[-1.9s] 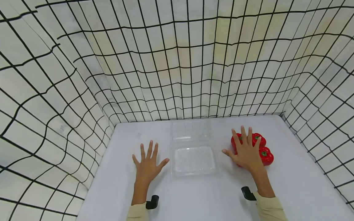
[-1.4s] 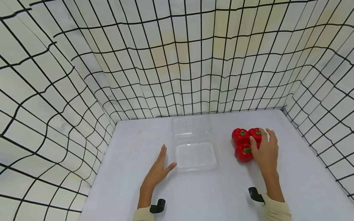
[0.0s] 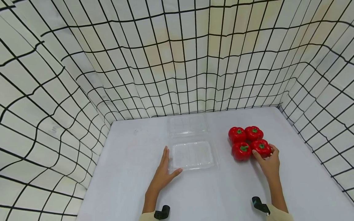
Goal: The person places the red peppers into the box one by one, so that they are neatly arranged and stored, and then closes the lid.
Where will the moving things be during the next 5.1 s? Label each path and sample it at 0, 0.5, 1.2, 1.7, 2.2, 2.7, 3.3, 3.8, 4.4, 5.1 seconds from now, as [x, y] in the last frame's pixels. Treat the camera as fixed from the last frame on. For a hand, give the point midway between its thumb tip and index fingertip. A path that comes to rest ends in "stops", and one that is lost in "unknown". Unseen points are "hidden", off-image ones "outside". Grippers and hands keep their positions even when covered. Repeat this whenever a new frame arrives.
red bell pepper: [261, 149] [262, 148] [266, 148] [275, 141] [264, 134] [229, 133] [199, 142] [190, 144] [182, 146] [180, 145]
right hand: [255, 147] [255, 145] [261, 148] [267, 141] [256, 132] [225, 133] [192, 141] [183, 144] [175, 144] [173, 144]

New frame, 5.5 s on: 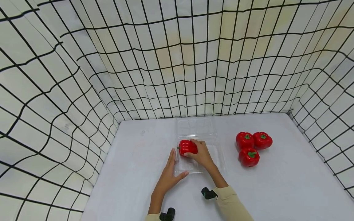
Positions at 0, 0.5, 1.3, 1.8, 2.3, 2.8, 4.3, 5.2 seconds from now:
red bell pepper: [249, 157] [249, 157] [249, 157] [249, 157] [248, 156] [248, 157] [232, 149] [213, 144]
right hand: [181, 146] [182, 146] [209, 136] [240, 145] [240, 156] [240, 156] [225, 148] [206, 144]

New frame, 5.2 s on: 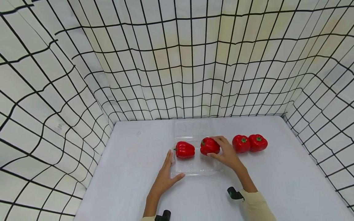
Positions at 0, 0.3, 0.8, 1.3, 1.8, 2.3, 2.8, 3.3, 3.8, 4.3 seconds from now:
right hand: [202, 146] [199, 147] [197, 149] [199, 149] [199, 148] [199, 148] [199, 149] [210, 140] [248, 134] [255, 140]

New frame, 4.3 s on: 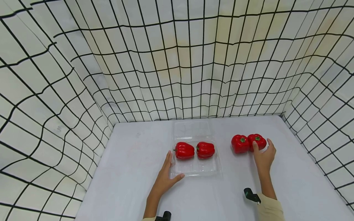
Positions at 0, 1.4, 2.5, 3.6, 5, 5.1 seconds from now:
red bell pepper: [257, 142] [264, 140] [268, 138] [219, 144] [189, 164] [188, 164]
right hand: [254, 140] [259, 141] [262, 137] [216, 144] [180, 162] [180, 162]

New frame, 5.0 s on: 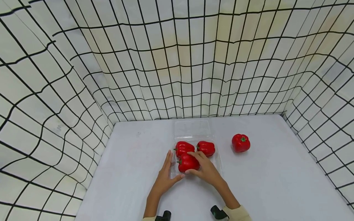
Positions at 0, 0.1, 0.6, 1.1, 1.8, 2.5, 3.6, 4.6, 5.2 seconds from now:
right hand: [181, 162] [180, 162] [181, 162] [180, 162] [179, 162] [180, 162] [181, 162] [215, 143] [235, 141]

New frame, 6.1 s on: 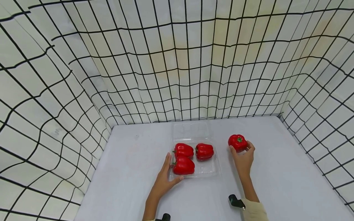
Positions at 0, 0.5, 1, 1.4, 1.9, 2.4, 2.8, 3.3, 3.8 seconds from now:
red bell pepper: [238, 143] [232, 145] [217, 154] [210, 160] [208, 163] [206, 164] stops
right hand: [232, 144] [227, 142] [210, 152] [202, 159] [198, 161] [197, 163] [197, 163] [196, 162] [200, 159]

